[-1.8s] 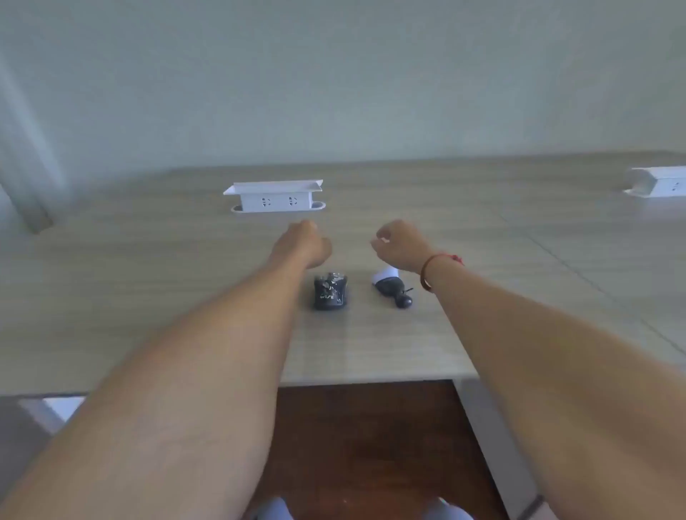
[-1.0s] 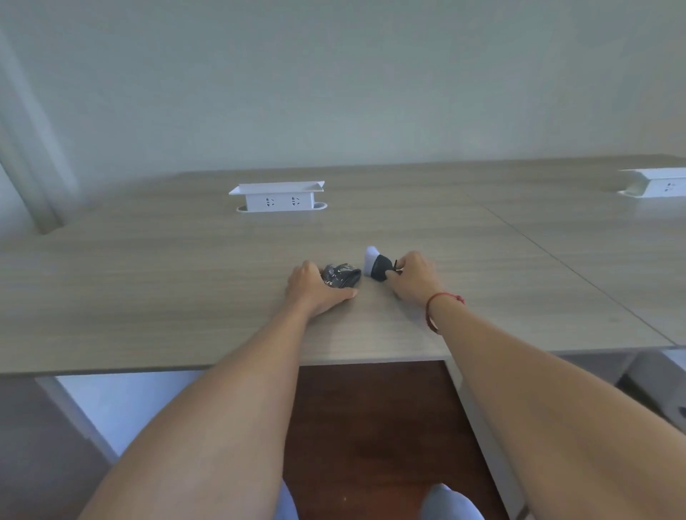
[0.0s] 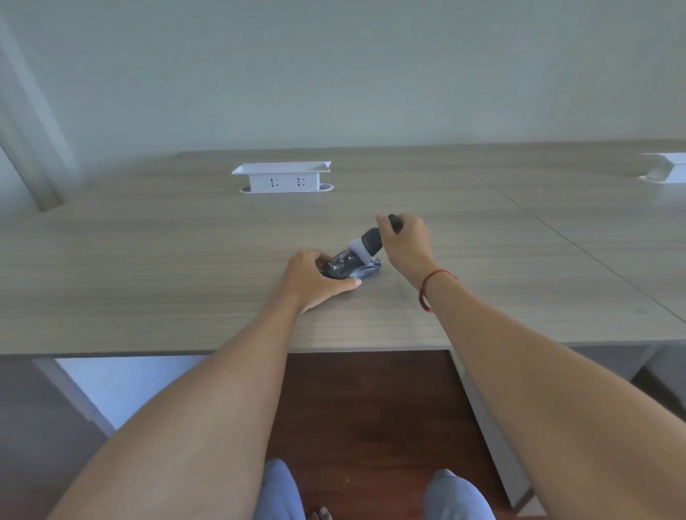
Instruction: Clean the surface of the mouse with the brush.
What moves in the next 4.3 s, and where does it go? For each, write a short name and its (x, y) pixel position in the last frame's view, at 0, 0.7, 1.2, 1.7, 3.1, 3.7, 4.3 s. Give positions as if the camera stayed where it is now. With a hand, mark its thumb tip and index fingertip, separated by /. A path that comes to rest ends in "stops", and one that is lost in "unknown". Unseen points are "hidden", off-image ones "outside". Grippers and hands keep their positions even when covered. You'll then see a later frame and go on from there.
black computer mouse: (349, 266) (350, 265) (347, 265) (342, 266) (338, 258) stops
black brush with white bristles: (374, 239) (384, 230) (371, 229) (361, 237) (377, 234) (376, 237) (345, 233)
left hand: (359, 283)/(339, 274) (359, 281)/(341, 276) (363, 280)/(335, 280) (354, 282)/(332, 285) (343, 281)/(329, 261) (344, 280)/(327, 257) (341, 278)/(325, 256)
right hand: (381, 214)/(384, 237) (393, 205)/(392, 224) (375, 203)/(379, 222) (372, 217)/(379, 236) (384, 213)/(386, 227) (381, 214)/(385, 227) (349, 209)/(354, 221)

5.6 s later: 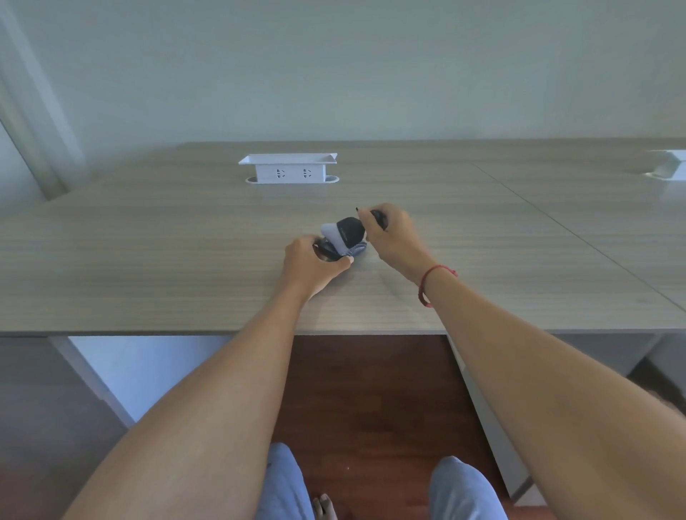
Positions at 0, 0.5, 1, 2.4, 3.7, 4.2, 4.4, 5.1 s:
black computer mouse: (338, 250) (337, 248) (343, 245) (339, 237) (355, 250) stops
black brush with white bristles: (353, 231) (364, 230) (381, 228) (383, 217) (391, 228) (397, 233) (393, 226) (397, 222)
left hand: (350, 259)/(336, 256) (349, 263)/(333, 254) (351, 253)/(331, 257) (342, 240)/(332, 263) (348, 264)/(348, 256) (361, 263)/(346, 248) (365, 264)/(333, 222) (370, 267)/(336, 236)
right hand: (363, 209)/(363, 224) (375, 209)/(383, 230) (390, 209)/(390, 227) (400, 199)/(395, 221) (404, 208)/(408, 229) (409, 214)/(413, 229) (407, 208)/(412, 225) (407, 201)/(411, 222)

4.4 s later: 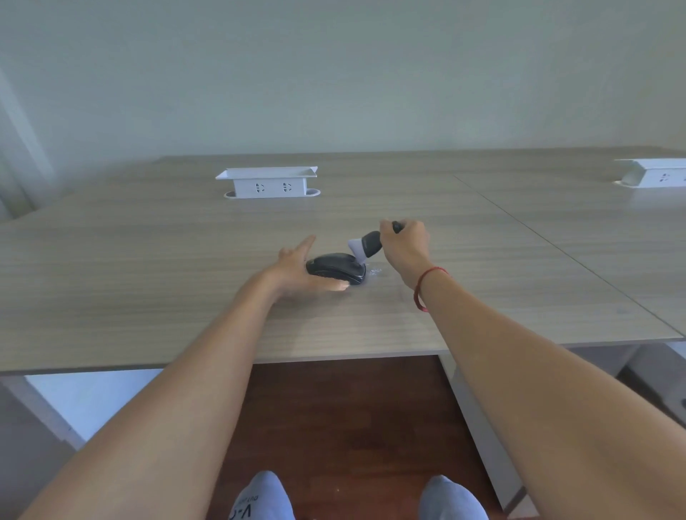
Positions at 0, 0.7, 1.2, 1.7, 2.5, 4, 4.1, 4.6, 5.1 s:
black brush with white bristles: (373, 242) (377, 238) (381, 243) (375, 238) (381, 259) (371, 247) (368, 244) (361, 239) (353, 237)
left hand: (346, 283)/(313, 239) (351, 286)/(316, 253) (353, 297)/(318, 252) (360, 303)/(336, 245) (359, 292)/(326, 263) (349, 290)/(311, 282) (355, 292)/(309, 280) (333, 269)/(329, 263) (323, 262)/(321, 257)
right hand: (387, 223)/(393, 241) (387, 216)/(391, 238) (391, 221)/(394, 242) (386, 215)/(386, 236) (392, 242)/(395, 256) (380, 227)/(389, 249) (378, 223)/(384, 249) (370, 217)/(369, 239) (365, 219)/(364, 238)

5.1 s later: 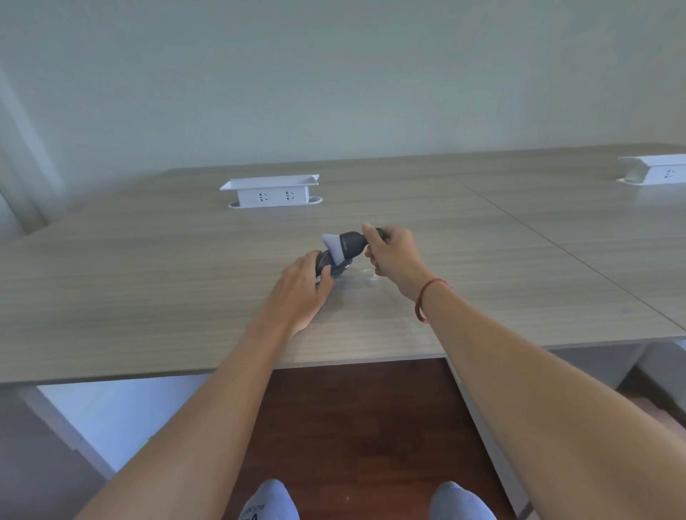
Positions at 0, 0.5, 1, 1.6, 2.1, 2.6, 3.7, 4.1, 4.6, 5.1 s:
black computer mouse: (330, 265) (332, 262) (329, 263) (332, 263) (331, 265) (327, 271) (331, 271) (333, 273) (303, 261) (314, 266)
black brush with white bristles: (354, 243) (366, 244) (367, 244) (375, 238) (357, 236) (350, 250) (381, 255) (372, 243) (364, 242) (345, 233)
left hand: (325, 268)/(323, 264) (322, 274)/(321, 254) (322, 275)/(317, 257) (322, 278)/(318, 263) (323, 279)/(319, 264) (323, 282)/(319, 263) (315, 287)/(318, 261) (352, 287)/(312, 276) (312, 241)/(308, 255) (309, 247)/(335, 259)
right hand: (365, 224)/(364, 244) (374, 224)/(375, 242) (374, 223)/(377, 242) (382, 218)/(385, 234) (366, 214)/(371, 237) (357, 226)/(363, 246) (391, 235)/(392, 255) (382, 222)/(384, 244) (375, 223)/(371, 244) (356, 211)/(355, 232)

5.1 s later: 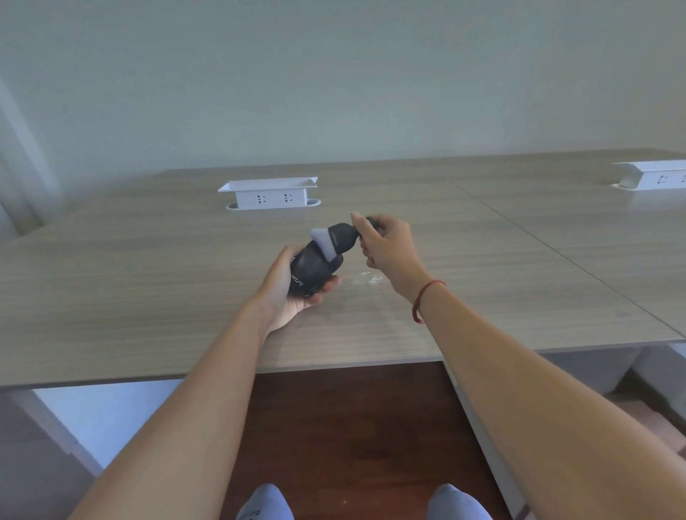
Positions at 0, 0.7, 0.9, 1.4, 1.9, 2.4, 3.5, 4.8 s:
black computer mouse: (314, 269) (325, 267) (323, 267) (322, 264) (324, 259) (328, 267) (310, 261) (323, 259)
black brush with white bristles: (345, 236) (359, 233) (365, 251) (367, 247) (366, 228) (346, 235) (348, 230) (355, 224)
left hand: (309, 251)/(335, 262) (308, 248)/(328, 259) (303, 250)/(321, 258) (302, 245)/(321, 255) (315, 253)/(322, 253) (319, 251)/(329, 258) (288, 255)/(315, 261) (330, 274)/(302, 244)
right hand: (356, 214)/(355, 235) (368, 211)/(369, 231) (375, 233)/(377, 249) (375, 224)/(376, 248) (378, 206)/(378, 233) (356, 208)/(367, 234) (357, 205)/(363, 231) (368, 201)/(364, 226)

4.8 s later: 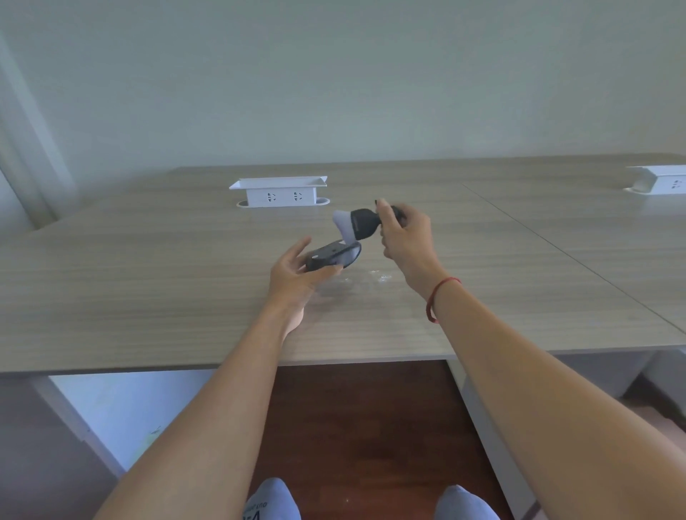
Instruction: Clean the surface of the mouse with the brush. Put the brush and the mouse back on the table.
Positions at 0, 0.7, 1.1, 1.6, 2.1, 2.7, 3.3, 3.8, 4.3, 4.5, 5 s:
black computer mouse: (333, 256) (341, 265) (341, 265) (336, 262) (342, 266) (333, 260) (326, 245) (318, 249) (319, 253) (326, 260) (335, 267)
black brush with white bristles: (367, 222) (370, 241) (372, 242) (373, 244) (327, 245) (363, 235) (374, 224) (359, 217) (382, 233) (395, 259) (388, 275)
left hand: (341, 271)/(313, 241) (348, 286)/(323, 241) (348, 288)/(320, 238) (346, 281)/(318, 241) (347, 283)/(319, 249) (344, 270)/(326, 253) (307, 242)/(315, 245) (297, 243)/(320, 253) (293, 246)/(319, 258) (300, 248)/(323, 266) (310, 252)/(328, 276)
right hand: (380, 199)/(375, 224) (379, 220)/(382, 236) (382, 225)/(386, 240) (383, 227)/(384, 243) (330, 224)/(348, 240) (371, 216)/(375, 234) (386, 204)/(386, 229) (368, 197)/(368, 216) (391, 216)/(390, 226) (407, 259)/(400, 271) (388, 290)/(398, 298)

